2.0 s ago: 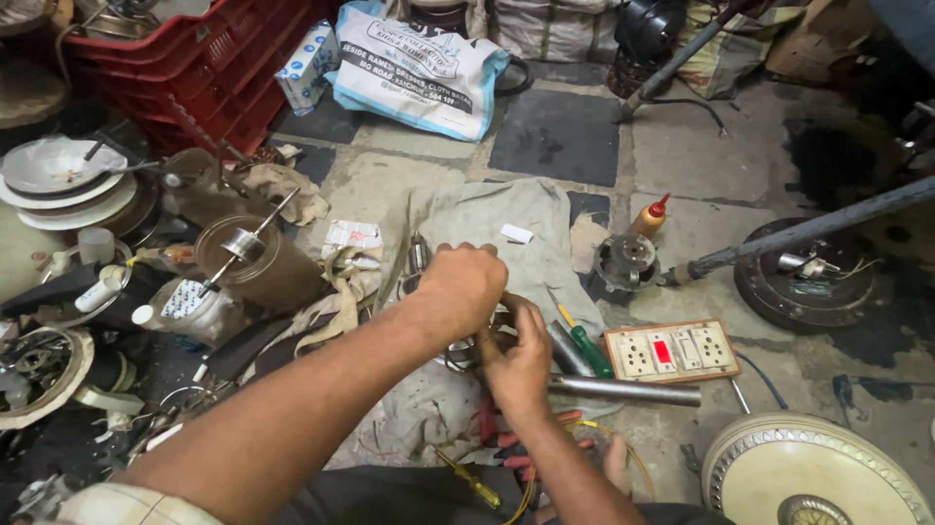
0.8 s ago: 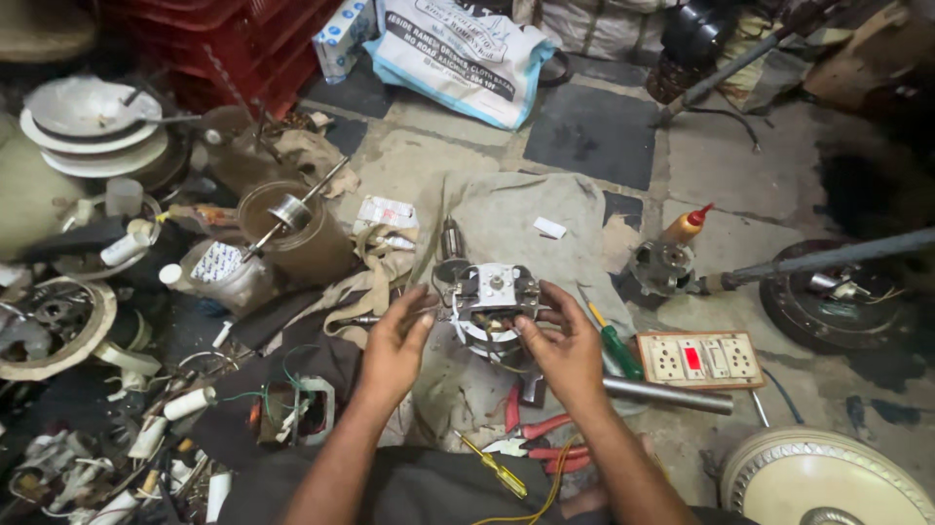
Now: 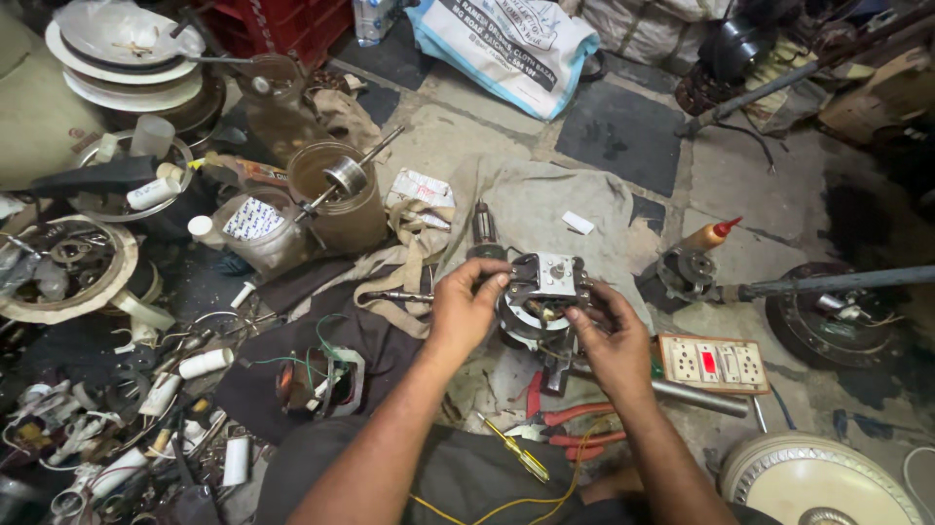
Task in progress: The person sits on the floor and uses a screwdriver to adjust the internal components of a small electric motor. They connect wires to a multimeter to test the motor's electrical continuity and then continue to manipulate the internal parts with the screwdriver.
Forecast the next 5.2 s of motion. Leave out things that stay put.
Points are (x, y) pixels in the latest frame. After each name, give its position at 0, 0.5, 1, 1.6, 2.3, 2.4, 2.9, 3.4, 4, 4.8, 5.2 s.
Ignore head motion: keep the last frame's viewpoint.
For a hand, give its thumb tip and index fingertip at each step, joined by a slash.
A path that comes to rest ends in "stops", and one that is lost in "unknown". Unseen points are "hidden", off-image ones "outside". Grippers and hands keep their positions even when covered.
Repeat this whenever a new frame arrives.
yellow tester screwdriver: (516, 449) (516, 449) (516, 449) (516, 449) (516, 449) (516, 449) (516, 438) (559, 295) (536, 279) (560, 267) (571, 261)
right hand: (573, 313)/(589, 283) (576, 312)/(591, 284) (574, 313)/(590, 284) (574, 313)/(588, 285) (589, 321)/(606, 294) (611, 354)/(621, 339) (530, 443)/(529, 431) (565, 317)/(564, 297) (552, 289)/(544, 274) (549, 282)/(569, 272) (545, 291)/(559, 251)

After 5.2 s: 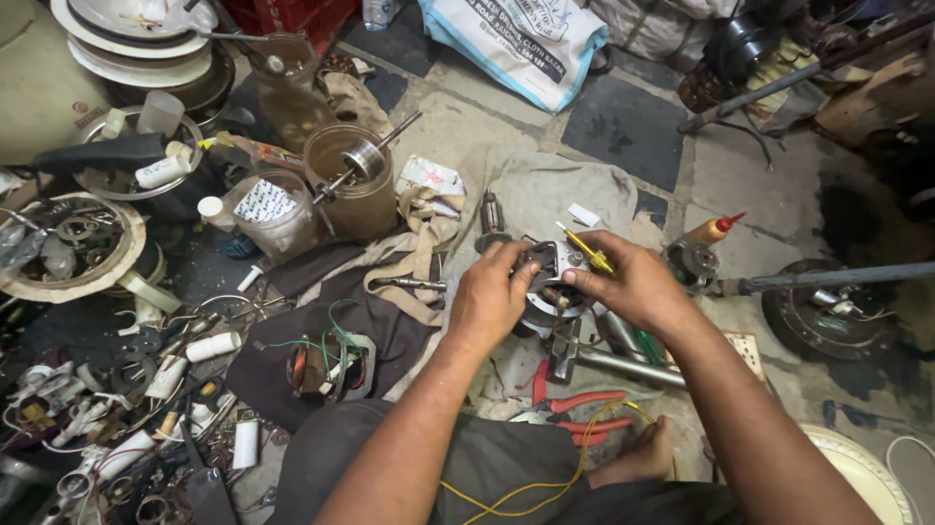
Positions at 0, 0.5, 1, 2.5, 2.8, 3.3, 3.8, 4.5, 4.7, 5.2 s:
yellow tester screwdriver: (587, 251) (598, 249) (599, 248) (603, 247) stops
left hand: (534, 267)/(530, 248) (503, 256)/(509, 245) (526, 269)/(521, 256) (530, 260)/(527, 254) (528, 260)/(528, 257) (526, 268)/(529, 257) (528, 270)/(530, 259) (522, 269)/(523, 261) (524, 277)/(527, 264) (525, 285)/(533, 268)

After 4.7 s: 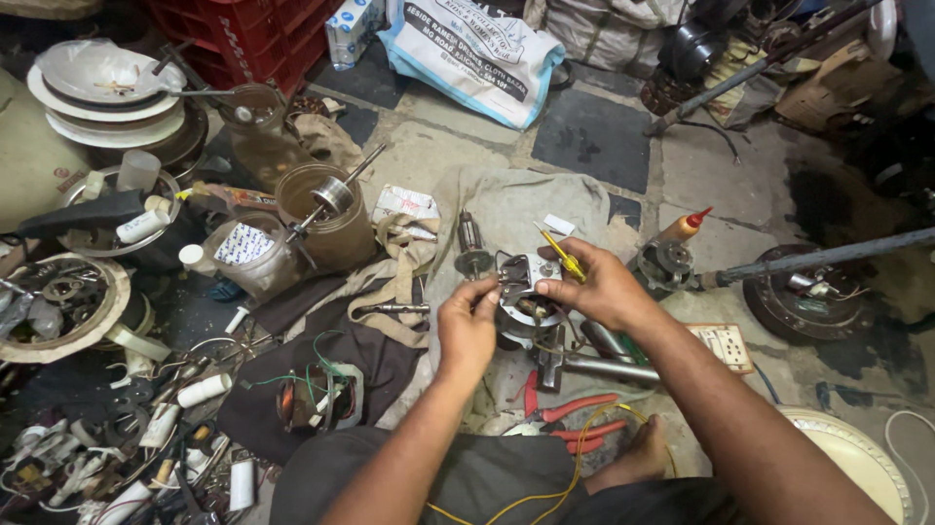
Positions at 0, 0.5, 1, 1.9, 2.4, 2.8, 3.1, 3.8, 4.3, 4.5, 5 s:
small electric motor with metal bracket: (527, 296) (528, 299) (528, 298) (532, 304) (542, 308) (538, 307) (533, 306) (540, 307) (530, 304) stops
yellow tester screwdriver: (562, 255) (561, 257) (567, 255) (566, 260) (579, 268) (574, 272) (565, 274) (568, 276) (566, 276) (567, 277) (647, 321)
left hand: (496, 292)/(497, 280) (496, 300)/(501, 283) (502, 294)/(500, 285) (505, 304)/(508, 293) (529, 305)/(528, 278) (525, 305)/(523, 274) (514, 308)/(513, 292) (530, 306)/(526, 300) (515, 305)/(509, 296) (512, 312)/(507, 294) (501, 311)/(501, 288)
right hand: (540, 289)/(540, 256) (539, 294)/(540, 256) (547, 294)/(541, 256) (551, 296)/(542, 259) (573, 306)/(561, 260) (567, 304)/(560, 260) (558, 305)/(553, 261) (558, 307)/(553, 261) (552, 305)/(548, 261) (552, 304)/(550, 260) (652, 280)/(639, 272)

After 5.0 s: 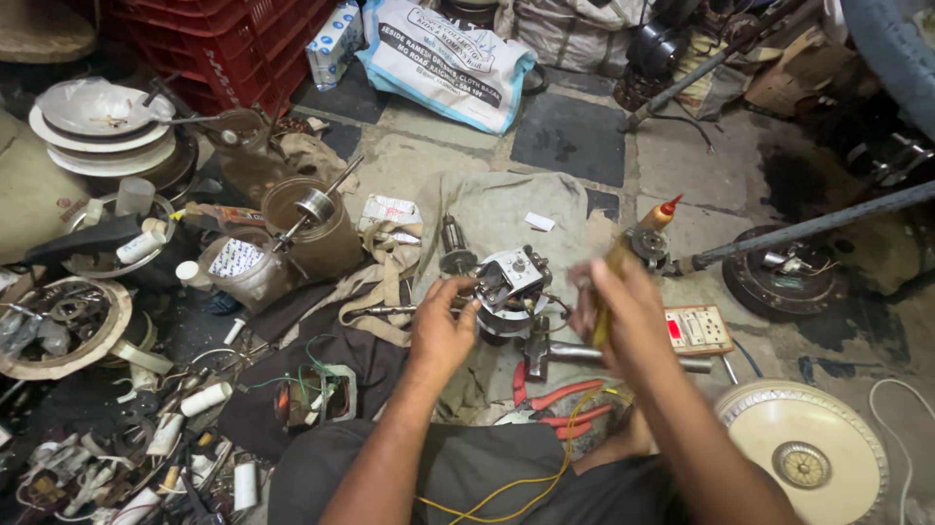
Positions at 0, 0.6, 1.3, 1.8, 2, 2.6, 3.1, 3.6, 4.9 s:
yellow tester screwdriver: (606, 299) hidden hidden outside outside hidden hidden hidden hidden
yellow test lead wire: (529, 486) (529, 486) (548, 512) outside (570, 513) outside (503, 456) (513, 373) (470, 353)
left hand: (474, 302)/(472, 280) (452, 335)/(452, 315) (532, 477)/(512, 457) (521, 483)/(515, 469) outside/(472, 519) outside/(477, 515) (504, 516)/(513, 486) (425, 282)/(419, 280) (438, 347)/(445, 344)
right hand: (606, 260)/(597, 254) (621, 459)/(615, 436) outside outside outside outside (518, 465)/(497, 445) (521, 391)/(513, 389) (487, 368)/(486, 363)

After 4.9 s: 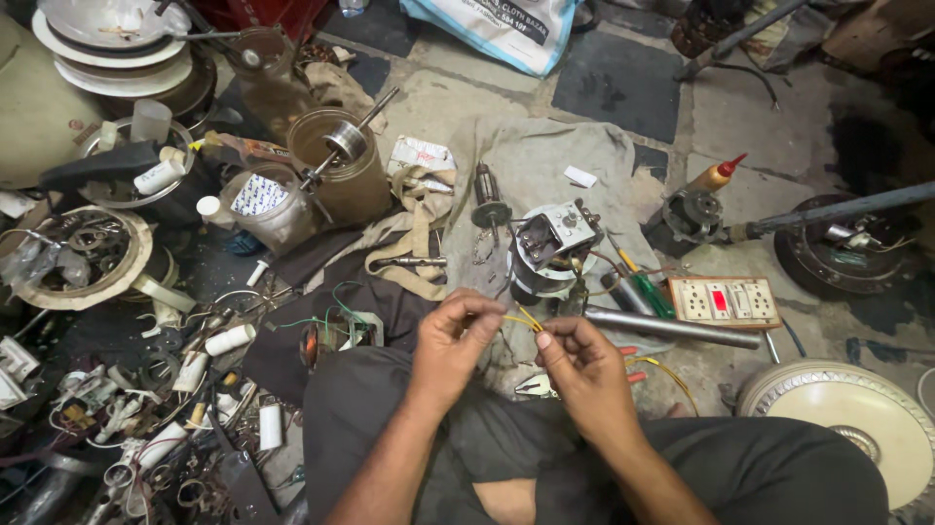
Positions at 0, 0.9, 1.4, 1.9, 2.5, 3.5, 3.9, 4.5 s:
yellow test lead wire: (535, 325) (570, 313) (560, 311) (555, 317) (554, 317) (552, 318) (549, 324) (564, 322)
left hand: (492, 315)/(499, 312) (492, 309)/(490, 290) (486, 305)/(497, 294) (497, 317)/(502, 301) (497, 315)/(506, 308) (506, 326)/(512, 316) (512, 334)/(516, 327) (461, 325)/(467, 305)
right hand: (542, 339)/(540, 334) (556, 316)/(548, 314) (545, 318)/(542, 319) (537, 315)/(536, 316) (536, 318)/(534, 319) (532, 323)/(531, 318) (528, 333)/(527, 333) (569, 335)/(557, 333)

